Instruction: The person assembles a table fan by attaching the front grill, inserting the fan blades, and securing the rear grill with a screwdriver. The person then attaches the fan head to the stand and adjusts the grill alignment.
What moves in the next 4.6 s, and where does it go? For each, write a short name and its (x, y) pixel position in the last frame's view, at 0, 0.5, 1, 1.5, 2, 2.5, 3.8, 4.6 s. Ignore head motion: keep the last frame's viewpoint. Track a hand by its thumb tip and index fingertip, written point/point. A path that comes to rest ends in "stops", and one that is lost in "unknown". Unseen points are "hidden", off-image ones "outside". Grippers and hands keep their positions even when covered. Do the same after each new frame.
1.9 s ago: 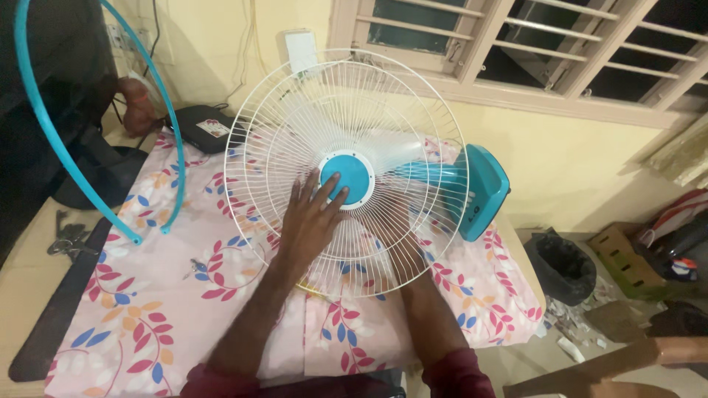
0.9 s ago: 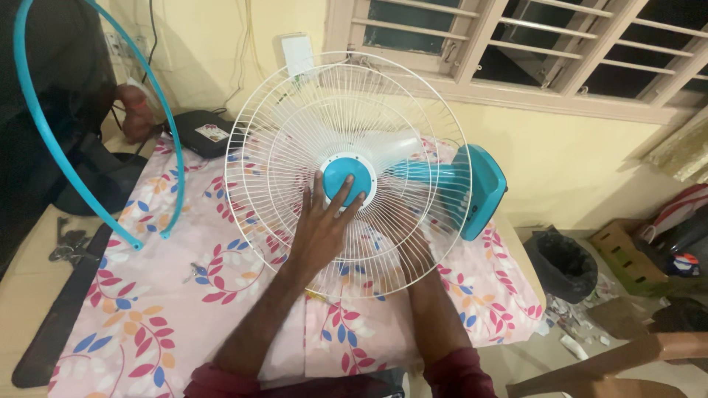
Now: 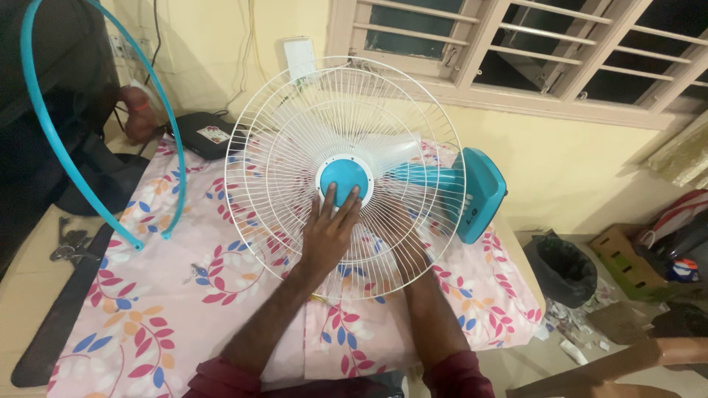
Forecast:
left hand: (360, 219)/(358, 200) (358, 215)/(360, 197) (355, 212)/(359, 193) (359, 215)/(357, 195) (357, 216)/(356, 194) (354, 212)/(354, 189) (343, 217)/(349, 195) (347, 218)/(357, 192)

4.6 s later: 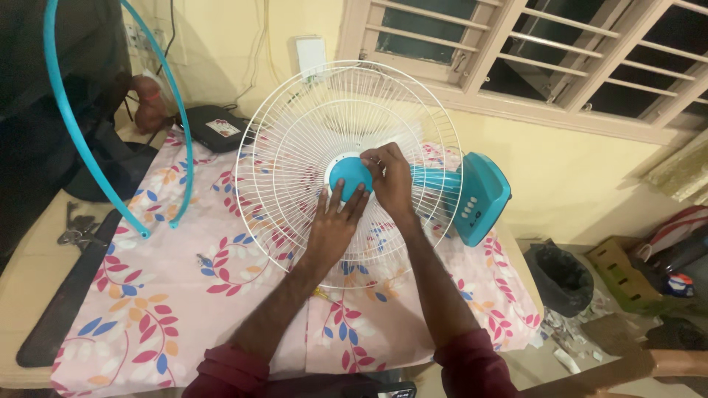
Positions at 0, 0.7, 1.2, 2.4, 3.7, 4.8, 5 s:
right hand: (366, 160)/(364, 155) (365, 155)/(364, 152) (364, 155)/(363, 153) (356, 155)/(368, 159) (364, 165)/(364, 155) (348, 218)/(352, 217) (326, 297)/(332, 291)

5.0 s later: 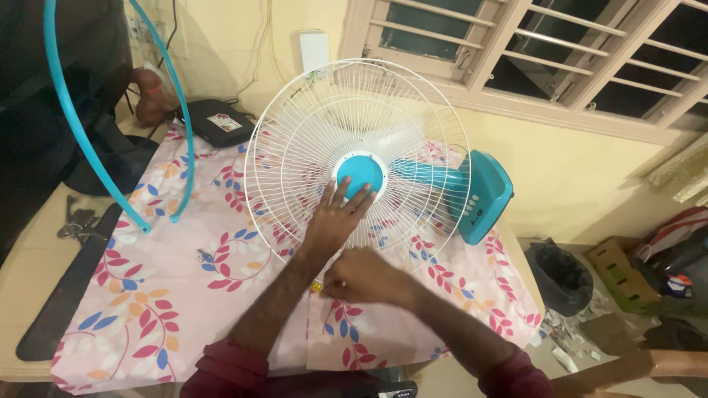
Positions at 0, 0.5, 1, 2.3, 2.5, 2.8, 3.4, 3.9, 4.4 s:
yellow-handled screwdriver: (317, 287) (341, 264) (365, 240) (449, 200) (422, 197) (413, 199) (410, 197) (411, 197) (499, 200)
right hand: (327, 294)/(333, 288) (322, 297)/(320, 287) (385, 259)/(373, 243) (456, 198)/(429, 195) (449, 194)/(408, 188) (443, 193)/(399, 186) (439, 192)/(401, 186) (438, 192)/(398, 184) (492, 197)/(474, 193)

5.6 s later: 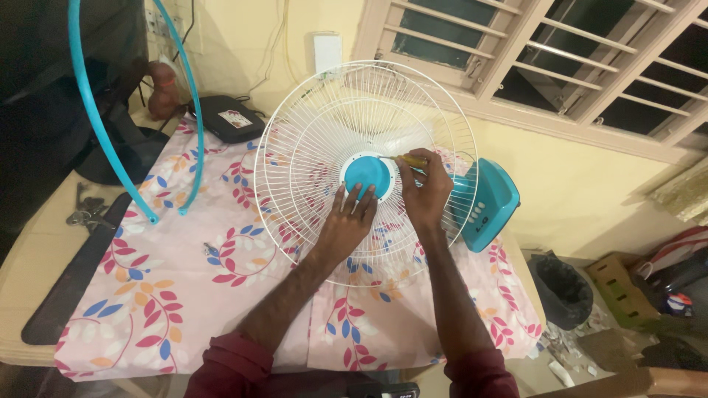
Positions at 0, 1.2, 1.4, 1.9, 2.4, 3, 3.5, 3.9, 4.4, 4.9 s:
yellow-handled screwdriver: (412, 161) (399, 159) (398, 159) (401, 163) (400, 162) (393, 159) (385, 160) (389, 160) (384, 160) (478, 220)
right hand: (400, 161)/(411, 152) (390, 159)/(399, 152) (389, 159)/(396, 154) (384, 156)/(390, 152) (385, 161)/(401, 163) (393, 156)/(395, 147) (385, 164)/(396, 166) (384, 166)/(398, 160) (392, 161)/(403, 168) (454, 205)/(470, 206)

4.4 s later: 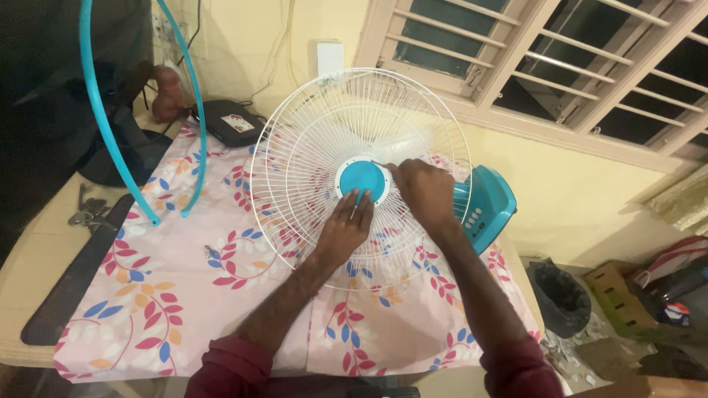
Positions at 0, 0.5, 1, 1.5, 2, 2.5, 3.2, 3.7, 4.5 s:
yellow-handled screwdriver: (384, 165) (476, 224) (468, 227) (470, 233) (236, 256) (206, 266) (297, 260) (430, 208) (404, 217)
small metal screw: hidden hidden hidden hidden hidden hidden hidden (399, 188) (378, 207)
right hand: (391, 165)/(403, 172) (453, 209)/(469, 211) (446, 213)/(451, 208) (453, 215)/(464, 221) (239, 257)/(227, 251) (219, 258)/(213, 259) (295, 246)/(293, 238) (401, 195)/(401, 189) (382, 211)/(381, 202)

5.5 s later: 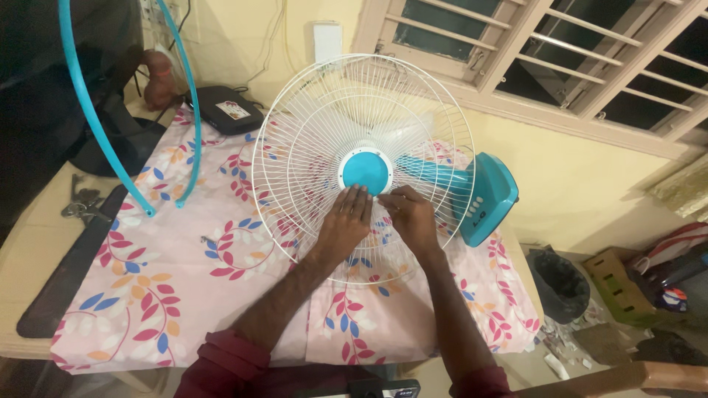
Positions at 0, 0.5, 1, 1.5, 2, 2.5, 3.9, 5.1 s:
yellow-handled screwdriver: (404, 215) (404, 218) (411, 209) (408, 210) (403, 213) (399, 211) (379, 193) (387, 191)
right hand: (385, 205)/(381, 196) (390, 213)/(385, 194) (404, 211)/(410, 191) (402, 211)/(406, 201) (394, 211)/(400, 203) (389, 210)/(395, 202) (383, 192)/(386, 189) (397, 198)/(398, 167)

